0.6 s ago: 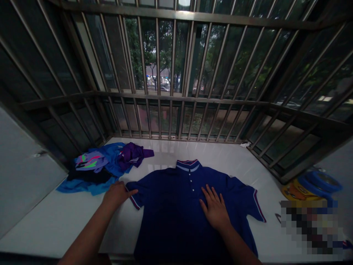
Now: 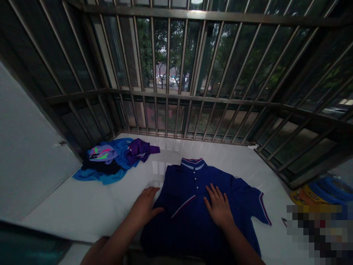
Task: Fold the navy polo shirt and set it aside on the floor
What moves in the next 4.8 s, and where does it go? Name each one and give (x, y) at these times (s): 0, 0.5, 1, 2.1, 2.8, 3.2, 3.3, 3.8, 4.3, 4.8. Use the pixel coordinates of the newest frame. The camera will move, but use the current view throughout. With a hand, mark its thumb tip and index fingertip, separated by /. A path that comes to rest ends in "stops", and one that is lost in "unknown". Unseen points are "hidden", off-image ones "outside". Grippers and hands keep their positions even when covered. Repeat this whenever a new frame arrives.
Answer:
navy polo shirt: (197, 212) (197, 212) (208, 203) (196, 214) (189, 211) (188, 209) (187, 209) (185, 211) stops
left hand: (161, 210)/(162, 191) (151, 200)/(157, 194) (150, 202)/(155, 204) (164, 182)/(165, 173) (156, 172)/(158, 169) (162, 165)/(156, 165) (162, 161)/(157, 164) (147, 179)/(146, 178) (148, 174)/(151, 172) (155, 175)/(152, 173)
right hand: (205, 197)/(206, 186) (205, 194)/(206, 186) (163, 168)/(166, 165) (241, 185)/(239, 181) (221, 181)/(222, 176) (213, 173)/(215, 172) (212, 172)/(215, 171) (232, 195)/(229, 193) (225, 188)/(222, 185) (217, 175)/(215, 175)

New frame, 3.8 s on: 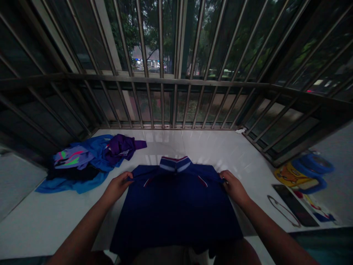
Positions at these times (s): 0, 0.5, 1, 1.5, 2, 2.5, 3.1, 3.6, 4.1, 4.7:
navy polo shirt: (176, 206) (176, 209) (176, 205) (175, 195) (174, 205) (175, 206) (175, 207) (174, 205) (175, 203) (176, 216)
left hand: (133, 179)/(132, 178) (134, 173)/(138, 170) (143, 172)/(140, 170) (144, 149)/(142, 149) (130, 201)/(133, 194) (114, 261)/(129, 234) (140, 166)/(139, 163) (137, 173)/(138, 168) unknown
right hand: (223, 182)/(220, 181) (216, 176)/(213, 173) (208, 164)/(206, 163) (210, 148)/(208, 147) (221, 195)/(217, 192) (238, 235)/(222, 222) (210, 165)/(212, 166) (210, 172)/(210, 167) (243, 238)/(227, 229) (255, 242)/(255, 244)

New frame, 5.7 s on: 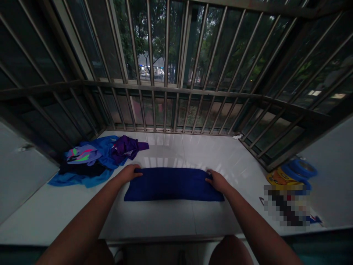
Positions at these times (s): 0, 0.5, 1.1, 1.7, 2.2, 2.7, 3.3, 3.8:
navy polo shirt: (174, 184) (184, 182) (184, 199) (189, 225) (186, 197) (187, 197) (168, 197) (167, 196)
left hand: (143, 174)/(140, 171) (135, 191)/(140, 189) (135, 214)/(142, 208) unknown
right hand: (205, 177)/(206, 173) (234, 194)/(225, 188) (225, 200)/(228, 192) (251, 239)/(239, 227) (227, 187)/(234, 191) (230, 190)/(233, 196) (141, 205)/(135, 205) (155, 194)/(153, 193)

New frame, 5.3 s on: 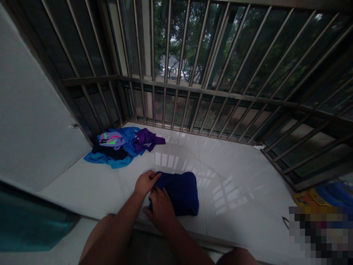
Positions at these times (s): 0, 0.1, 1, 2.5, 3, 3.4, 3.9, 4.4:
navy polo shirt: (176, 193) (176, 193) (177, 195) hidden (256, 177) stops
left hand: (158, 173)/(155, 179) (158, 174)/(155, 179) (174, 195)/(173, 181) (166, 196)/(160, 180) (166, 195)/(160, 180) (166, 195)/(161, 180) (166, 195)/(161, 180) (164, 198)/(161, 183)
right hand: (146, 207)/(148, 196) (148, 205)/(146, 198) (185, 193)/(185, 180) unknown

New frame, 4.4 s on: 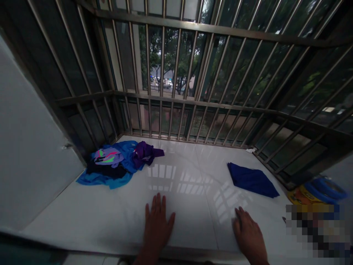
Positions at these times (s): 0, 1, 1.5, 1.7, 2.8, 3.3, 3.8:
purple printed T-shirt: (145, 154) (169, 154) (181, 165) (185, 160) (235, 241) outside (181, 231)
left hand: (169, 211)/(164, 196) (180, 163)/(179, 163) (159, 151)/(163, 152) (157, 151)/(161, 150) outside unknown
right hand: (236, 218)/(235, 208) (214, 184)/(211, 177) (189, 168)/(192, 169) (200, 149)/(201, 155) (197, 257)/(188, 219) outside (259, 189)/(251, 187)

